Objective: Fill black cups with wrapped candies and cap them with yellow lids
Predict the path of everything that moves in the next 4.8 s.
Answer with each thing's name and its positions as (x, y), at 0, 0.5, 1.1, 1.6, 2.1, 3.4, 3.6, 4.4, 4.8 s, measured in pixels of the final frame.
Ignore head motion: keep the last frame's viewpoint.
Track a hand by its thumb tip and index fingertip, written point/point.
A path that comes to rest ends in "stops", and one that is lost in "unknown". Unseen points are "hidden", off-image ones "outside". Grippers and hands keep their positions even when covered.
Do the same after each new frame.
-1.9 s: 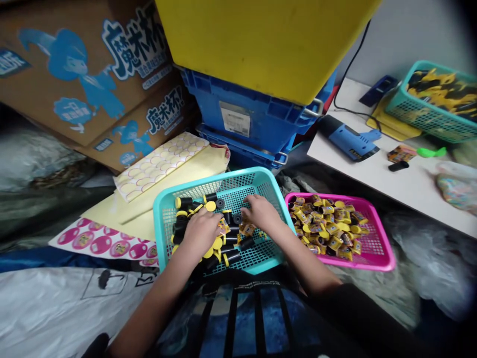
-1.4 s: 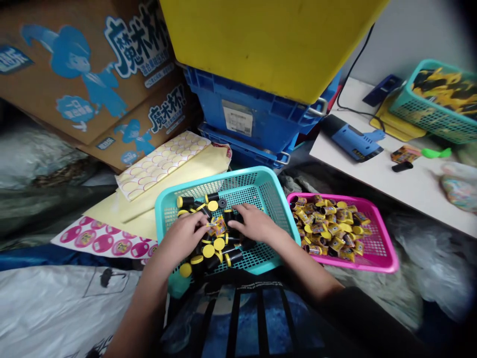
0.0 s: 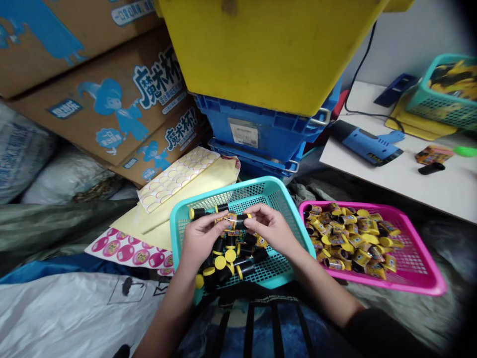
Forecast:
black cup with yellow lid: hidden hidden hidden hidden hidden hidden (249, 220) (243, 218) (233, 222)
left hand: (229, 222)/(228, 214) (242, 237)/(237, 221) (242, 233)/(240, 221) (241, 231)/(242, 223) (236, 238)/(239, 238) (227, 221)/(225, 215) (221, 217)/(219, 207) (227, 219)/(228, 212) (238, 230)/(235, 215)
right hand: (244, 223)/(244, 215) (248, 221)/(233, 212) (245, 227)/(236, 215) (364, 224)/(372, 215) (252, 220)/(249, 219) (251, 228)/(249, 218) (246, 222)/(247, 216) (248, 219)/(244, 209) (242, 225)/(238, 216)

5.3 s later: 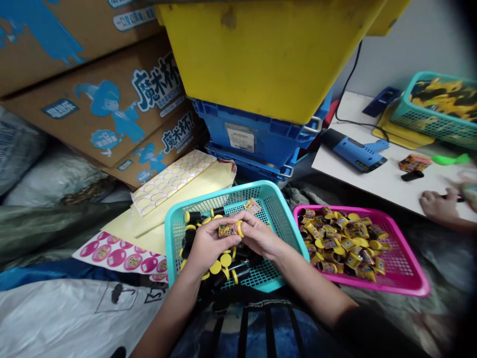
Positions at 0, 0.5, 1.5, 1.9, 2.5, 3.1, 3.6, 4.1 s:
orange printed wrapper sleeve: (227, 231) (236, 230) hidden hidden hidden hidden hidden hidden
orange printed wrapper sleeve: hidden hidden hidden hidden (242, 228) (217, 211) (225, 217) (226, 216)
left hand: (241, 238)/(237, 222) (247, 240)/(244, 224) (232, 227)/(232, 219) (242, 230)/(240, 225) (244, 234)/(238, 211) (212, 212)/(212, 209) (219, 217)/(221, 213) (220, 216)/(223, 210)
right hand: (241, 227)/(233, 224) (243, 234)/(238, 216) (259, 230)/(255, 222) (261, 224)/(257, 224) (249, 225)/(246, 232) (229, 245)/(233, 231) (252, 211)/(250, 208) (246, 217)/(247, 209)

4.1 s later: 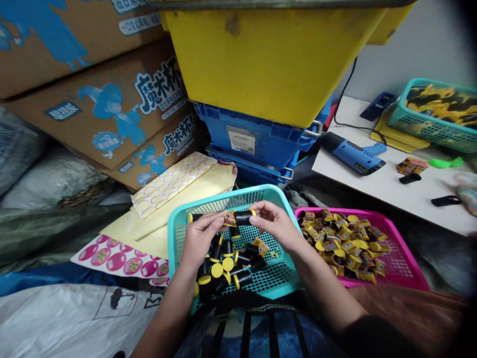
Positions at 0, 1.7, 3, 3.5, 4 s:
black cup with yellow lid: hidden (270, 213) (273, 228) (270, 226) (266, 225)
orange printed wrapper sleeve: hidden hidden (250, 224) (241, 221) (238, 219)
left hand: (223, 219)/(226, 213) (261, 240)/(267, 234) (241, 226)/(233, 211) (238, 216)/(228, 219) (237, 217)/(226, 209)
right hand: (249, 220)/(250, 212) (276, 214)/(277, 209) (259, 219)/(262, 233) unknown

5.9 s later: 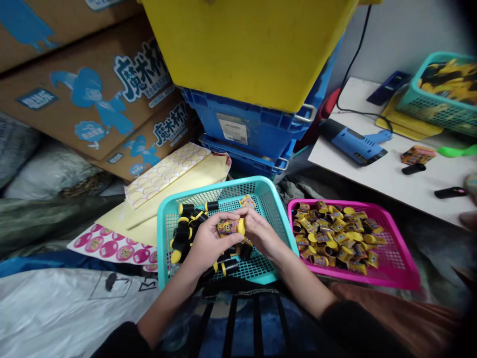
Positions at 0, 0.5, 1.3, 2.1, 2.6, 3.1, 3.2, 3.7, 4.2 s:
orange printed wrapper sleeve: hidden hidden hidden (234, 219) (232, 212) (224, 207) (226, 209) (200, 207) (207, 208)
left hand: (244, 236)/(237, 222) (243, 242)/(238, 225) (219, 212)/(218, 205) (216, 212)/(218, 209) (225, 214)/(225, 206) (222, 206)/(215, 204) (222, 208)/(215, 199) (200, 206)/(196, 199) (202, 205)/(204, 202)
right hand: (243, 220)/(234, 218) (256, 214)/(239, 216) (308, 223)/(308, 216) (236, 219)/(240, 216) (237, 212)/(238, 217) (234, 204)/(235, 206) (226, 203)/(228, 208) (216, 224)/(214, 227) (229, 206)/(233, 192)

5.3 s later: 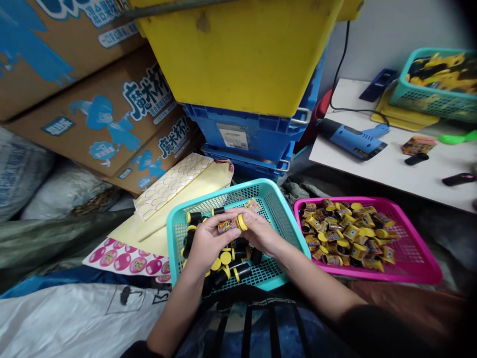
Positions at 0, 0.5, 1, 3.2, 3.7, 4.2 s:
teal plastic basket: (236, 239) (236, 239) (236, 239) hidden hidden (246, 234)
right hand: (242, 214)/(227, 214) (243, 218)/(230, 216) (242, 226)/(231, 222) (321, 189)/(325, 186) (330, 191)/(333, 185) (357, 223)/(364, 219)

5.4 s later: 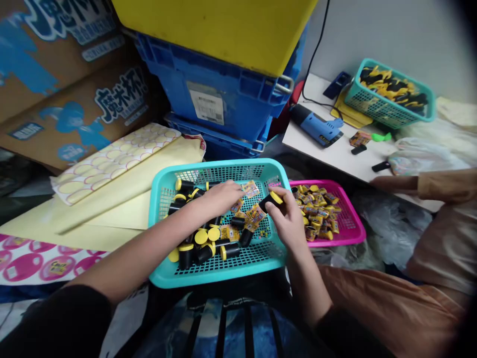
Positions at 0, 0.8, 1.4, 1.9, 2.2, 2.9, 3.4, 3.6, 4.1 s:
black cup with yellow lid: (271, 202) (292, 204) (255, 186) (249, 183) (252, 183) (253, 180) (255, 163) (250, 171) (242, 171)
orange printed wrapper sleeve: hidden hidden (236, 191) (236, 180) (234, 182) (238, 177) (234, 171) (230, 170) (230, 172)
right hand: (266, 204)/(270, 191) (299, 196)/(291, 188) (240, 185)/(240, 190) (244, 170)/(240, 178) (241, 175)/(242, 183) (241, 172)/(245, 184) (262, 166)/(260, 159) (254, 172)/(252, 165) (243, 177)/(246, 167)

